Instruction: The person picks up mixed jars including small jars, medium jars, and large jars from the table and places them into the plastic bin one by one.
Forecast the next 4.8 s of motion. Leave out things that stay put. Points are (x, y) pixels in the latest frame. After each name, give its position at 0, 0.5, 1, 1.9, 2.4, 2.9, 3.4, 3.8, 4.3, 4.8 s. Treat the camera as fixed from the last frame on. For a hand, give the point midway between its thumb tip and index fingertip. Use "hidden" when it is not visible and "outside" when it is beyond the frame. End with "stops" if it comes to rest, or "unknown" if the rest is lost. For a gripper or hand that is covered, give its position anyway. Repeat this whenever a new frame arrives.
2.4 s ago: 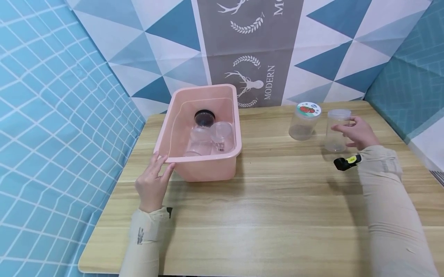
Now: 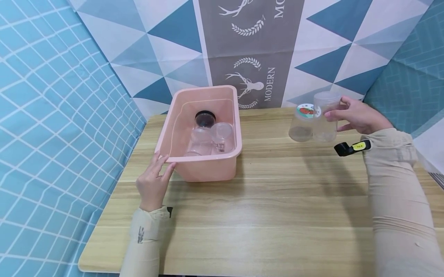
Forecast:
tall clear jar with translucent lid: (325, 117) (320, 115) (312, 116) (302, 114) (294, 112) (290, 113) (288, 113) (282, 114) (276, 112) (273, 113)
right hand: (323, 110) (316, 106) (309, 107) (298, 103) (291, 101) (287, 103) (286, 103) (280, 104) (274, 103) (269, 103)

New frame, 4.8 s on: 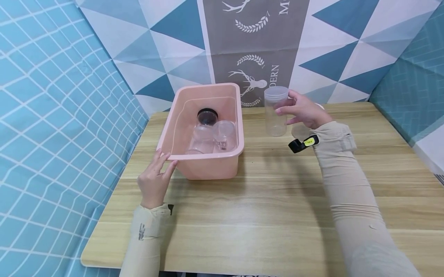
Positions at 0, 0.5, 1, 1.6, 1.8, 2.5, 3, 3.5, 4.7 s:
tall clear jar with translucent lid: (276, 112) (266, 111) (259, 110) (254, 111) (252, 112) (249, 108) (245, 107) (238, 108) (223, 103)
right hand: (273, 102) (263, 102) (255, 101) (250, 103) (248, 103) (244, 98) (239, 96) (232, 98) (215, 96)

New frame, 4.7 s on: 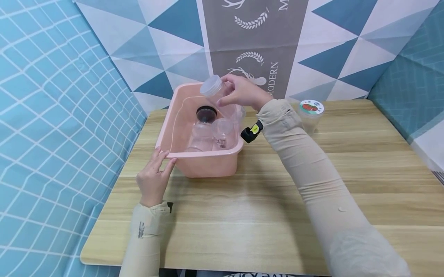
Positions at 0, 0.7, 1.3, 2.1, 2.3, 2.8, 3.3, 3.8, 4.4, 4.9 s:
tall clear jar with translucent lid: (223, 100) (215, 107) (209, 114) (221, 135) stops
right hand: (214, 93) (203, 104) (195, 113) (202, 109) (203, 110) (211, 113) (229, 120) (239, 125) (251, 135) (257, 145)

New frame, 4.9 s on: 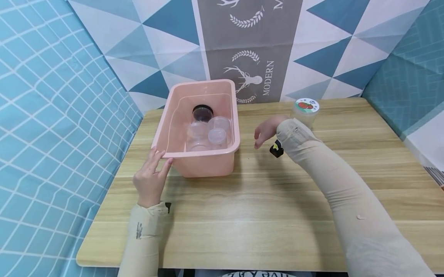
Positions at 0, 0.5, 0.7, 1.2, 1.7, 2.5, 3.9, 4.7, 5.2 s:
right hand: (253, 143) (272, 145) (278, 144) (293, 137) (302, 134) (313, 115) (305, 110) (302, 115) (303, 114)

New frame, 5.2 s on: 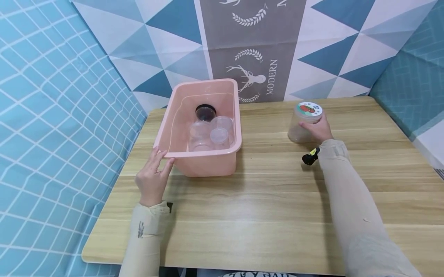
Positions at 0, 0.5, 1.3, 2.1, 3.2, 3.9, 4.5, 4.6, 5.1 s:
wide clear jar with colorful printed lid: (305, 122) (305, 124) (307, 123) (305, 126) (307, 113) (306, 107) (305, 104) stops
right hand: (307, 114) (307, 113) (308, 111) (305, 114) (307, 103) (307, 96) (304, 93) stops

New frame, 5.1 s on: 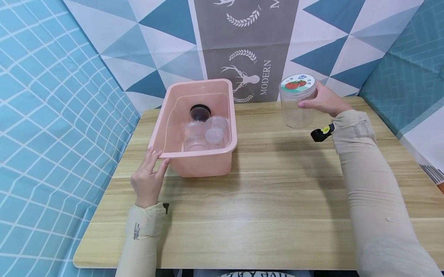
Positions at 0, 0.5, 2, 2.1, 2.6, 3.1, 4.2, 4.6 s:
wide clear jar with colorful printed lid: (298, 102) (296, 100) (273, 91) (272, 91) (265, 91) (259, 92) (249, 96) (243, 95)
right hand: (295, 91) (292, 88) (266, 81) (265, 81) (259, 81) (253, 83) (243, 88) (238, 89)

